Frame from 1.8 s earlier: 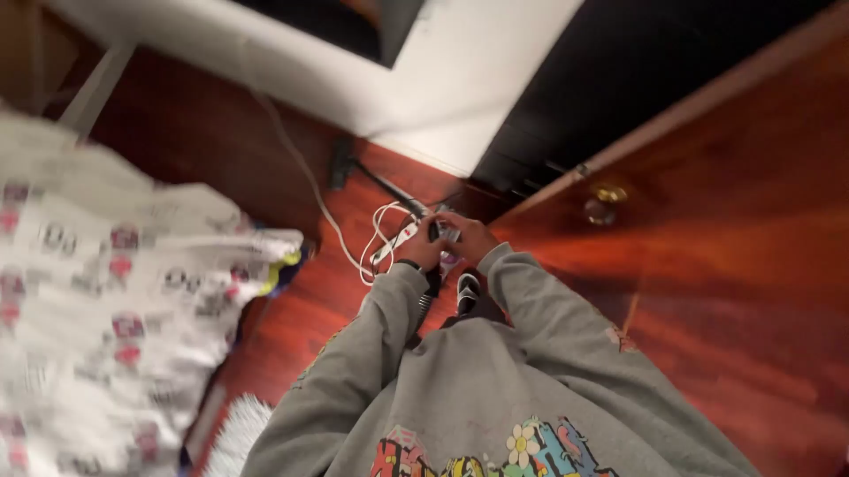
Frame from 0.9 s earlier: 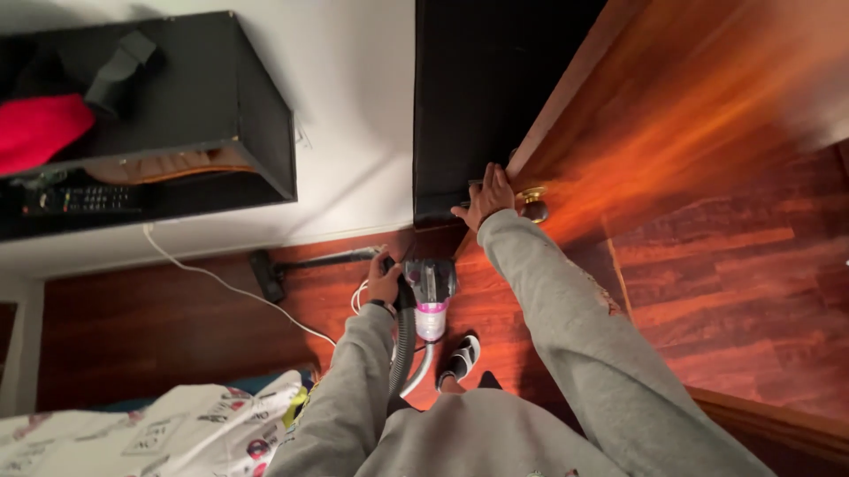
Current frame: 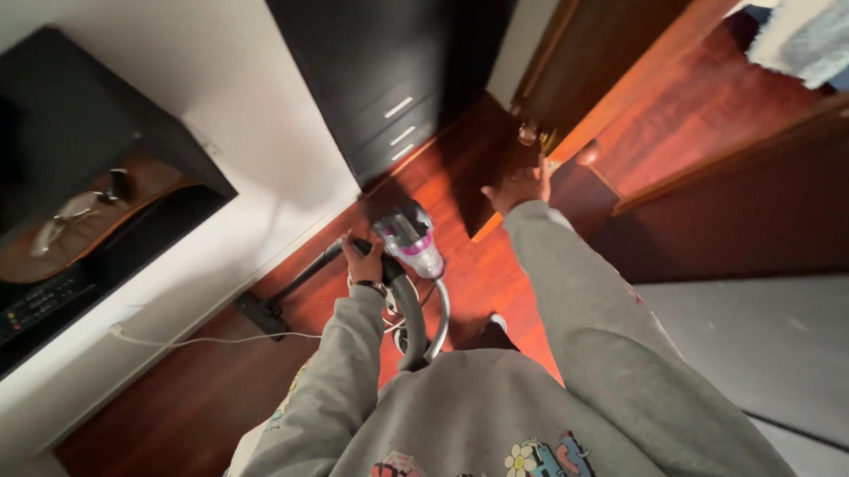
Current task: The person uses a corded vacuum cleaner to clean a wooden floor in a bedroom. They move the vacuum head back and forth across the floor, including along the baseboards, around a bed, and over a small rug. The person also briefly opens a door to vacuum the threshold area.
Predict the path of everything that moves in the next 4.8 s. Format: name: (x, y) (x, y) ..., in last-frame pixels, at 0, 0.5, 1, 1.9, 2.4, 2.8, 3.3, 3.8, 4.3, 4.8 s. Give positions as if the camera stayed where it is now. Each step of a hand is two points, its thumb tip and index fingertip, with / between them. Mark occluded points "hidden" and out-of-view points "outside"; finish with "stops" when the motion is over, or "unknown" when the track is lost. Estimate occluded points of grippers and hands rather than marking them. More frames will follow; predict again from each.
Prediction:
black vacuum wand with floor head: (305, 274) (398, 289) (504, 345) (573, 332) (534, 323) (498, 292) (488, 239) (521, 151) (548, 104) (542, 162)
wooden door with brass knob: (590, 93) (622, 127) stops
left hand: (383, 239)/(350, 233) (489, 296)/(436, 282) (604, 431)/(550, 380) (587, 450)/(584, 392) (535, 423)/(522, 381) (463, 379)/(465, 348) (449, 296)/(455, 269) (489, 210)/(496, 186) (525, 137)/(537, 124) (488, 209)/(509, 196)
right hand: (485, 187)/(510, 181) (518, 285)/(507, 282) (536, 362)/(538, 376) (575, 372)/(577, 380) (514, 347)/(518, 336) (478, 335)/(479, 318) (494, 308)/(494, 295) (533, 229)/(529, 219) (542, 199)/(538, 194) (536, 212)/(531, 208)

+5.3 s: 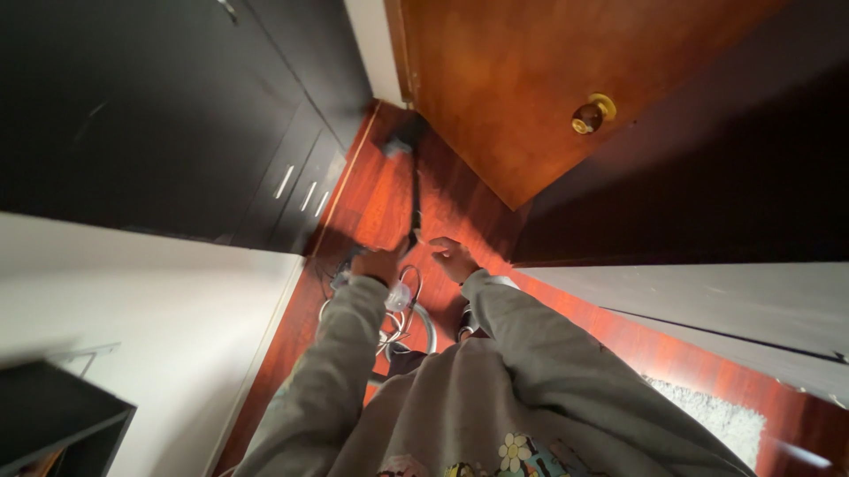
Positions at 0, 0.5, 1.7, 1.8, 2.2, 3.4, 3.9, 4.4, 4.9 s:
black vacuum wand with floor head: (417, 196) (424, 162) (469, 166) (471, 165) (460, 177) (516, 218) (487, 244) (465, 226) (420, 232)
wooden door with brass knob: (524, 73) (524, 73) (538, 11) (542, 9) (526, 85) stops
left hand: (402, 267)/(405, 238) (411, 202)/(428, 189) (473, 228)/(474, 201) (473, 229)/(474, 201) (456, 242)/(459, 210) (475, 256)/(500, 252) (423, 311)/(438, 302) (416, 305)/(424, 287) (393, 323)/(392, 292)
right hand: (436, 250)/(429, 240) (452, 249)/(451, 238) (575, 106)/(630, 85) (582, 93)/(636, 69) (515, 145)/(538, 107) (495, 266)/(498, 237) (454, 308)/(454, 279) (438, 290)/(439, 262) (411, 300)/(401, 271)

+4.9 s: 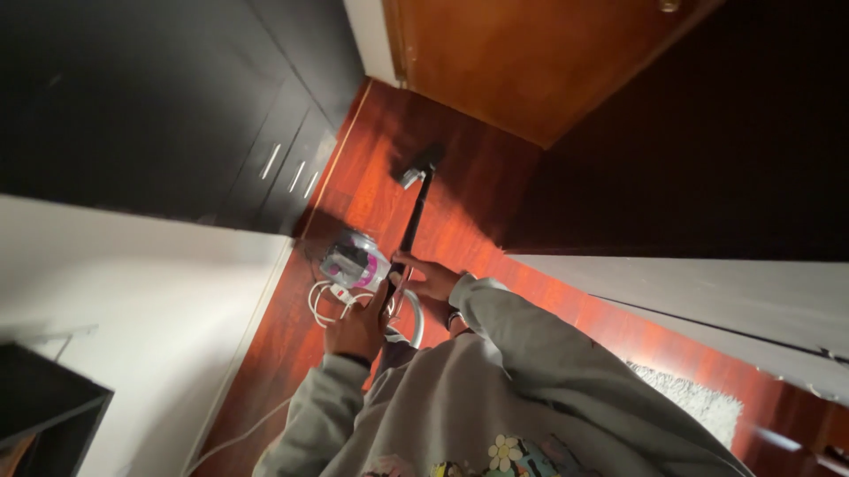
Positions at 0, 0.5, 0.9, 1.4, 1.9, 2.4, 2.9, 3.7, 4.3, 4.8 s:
black vacuum wand with floor head: (415, 219) (423, 197) (405, 230) (398, 193) (386, 214) (382, 182) (406, 222) (404, 151) (432, 240) (397, 308)
left hand: (386, 312)/(385, 280) (402, 274)/(419, 243) (387, 328)/(405, 280) (401, 264)/(403, 231) (374, 307)/(381, 270) (371, 251)/(373, 218) (390, 310)/(408, 275) (402, 212)/(397, 177) (414, 321)/(431, 293) (323, 414)/(352, 368)
right hand: (405, 287)/(394, 257) (425, 280)/(426, 239) (437, 275)/(435, 243) (438, 277)/(432, 249) (448, 273)/(445, 251) (454, 277)/(450, 255) (445, 279)/(443, 259) (482, 264)/(482, 244) (453, 289)/(455, 268) (378, 359)/(371, 330)

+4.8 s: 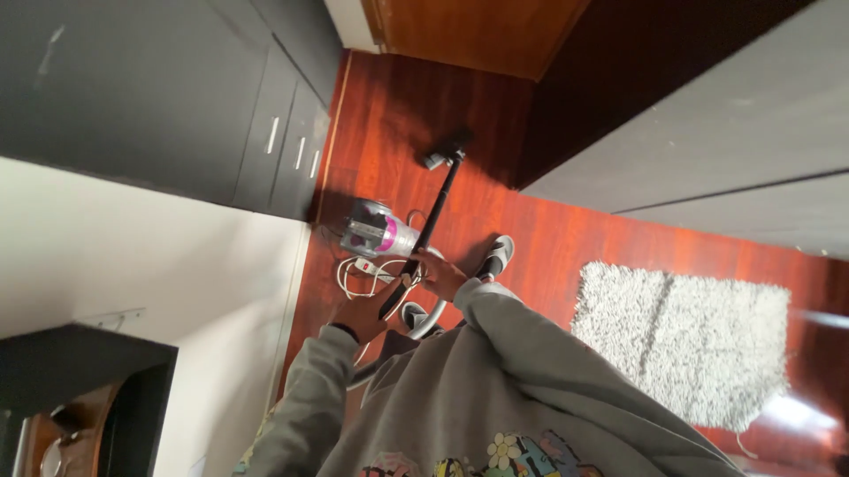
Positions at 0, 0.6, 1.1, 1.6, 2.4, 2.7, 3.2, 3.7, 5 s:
black vacuum wand with floor head: (432, 219) (464, 151) (426, 140) (398, 179) (428, 244) (471, 228) (442, 264) (449, 266) (464, 269)
left hand: (385, 323)/(403, 275) (419, 225)/(436, 187) (388, 209)/(401, 172) (343, 252)/(358, 211) (353, 340)/(372, 292) (407, 314)/(427, 273) (373, 343)/(397, 302) (373, 367)/(409, 336) (382, 361)/(421, 327)
right hand: (423, 281)/(410, 254) (474, 266)/(472, 239) (470, 260)/(478, 235) (440, 282)/(453, 259) (461, 296)/(464, 273) (478, 317)/(481, 294) (438, 317)/(446, 287) (415, 329)/(415, 295) (418, 328)/(423, 295)

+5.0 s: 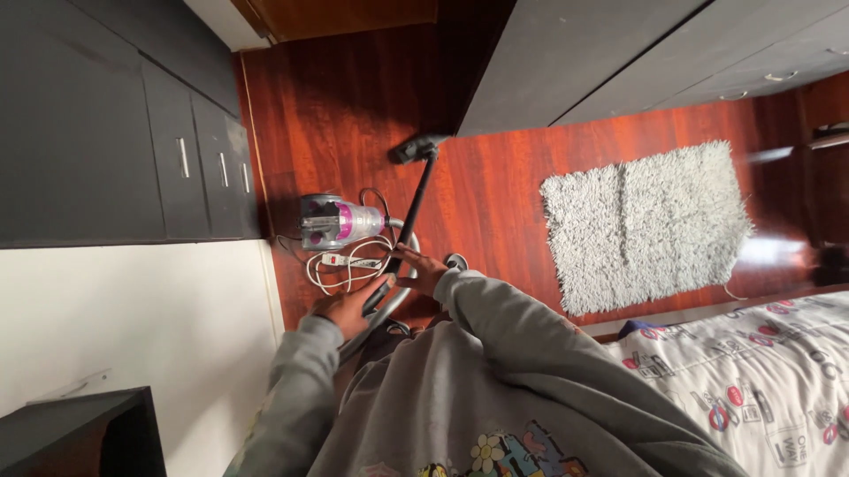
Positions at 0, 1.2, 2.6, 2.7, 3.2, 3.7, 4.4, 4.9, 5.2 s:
black vacuum wand with floor head: (414, 209) (417, 224) (438, 242) (437, 242) (431, 293) (468, 257) (559, 182) (547, 216) (516, 254)
left hand: (362, 320)/(388, 275) (372, 334)/(384, 285) (384, 346)/(393, 304) (384, 349)/(392, 308) (353, 388)/(376, 344) (391, 337)/(417, 304) (502, 237)/(525, 212) (468, 279)/(489, 248) (429, 326)/(456, 288)
right hand: (394, 284)/(388, 252) (400, 295)/(394, 263) (400, 301)/(403, 274) (397, 305)/(401, 277) (381, 340)/(388, 311) (417, 310)/(424, 281) (501, 240)/(519, 203) (476, 258)/(494, 236) (439, 292)/(459, 270)

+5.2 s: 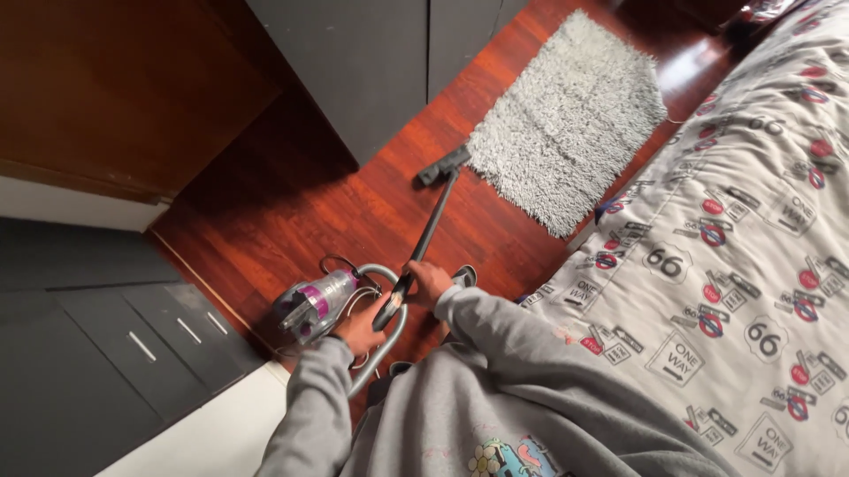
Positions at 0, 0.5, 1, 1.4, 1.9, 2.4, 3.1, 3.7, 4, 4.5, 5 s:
black vacuum wand with floor head: (430, 228) (409, 272) (435, 215) (452, 196) (412, 248) (373, 328) (395, 308) (380, 311) (371, 272) (386, 307) (373, 292)
left hand: (385, 339)/(392, 292) (338, 382)/(355, 334) (390, 320)/(407, 285) (426, 290)/(434, 254) (397, 358)/(385, 326) (388, 448)/(371, 423) (426, 427)/(413, 401) (402, 439)/(392, 417) (393, 372)/(381, 356) (372, 437)/(370, 409) (418, 414)/(405, 380)
right hand: (400, 303)/(403, 273) (370, 346)/(374, 313) (417, 296)/(413, 268) (441, 269)/(438, 242) (415, 320)/(400, 294) (401, 382)/(383, 369) (432, 364)/(415, 354) (410, 387)/(398, 375) (401, 332)/(391, 323) (401, 381)/(387, 365) (416, 357)/(400, 350)

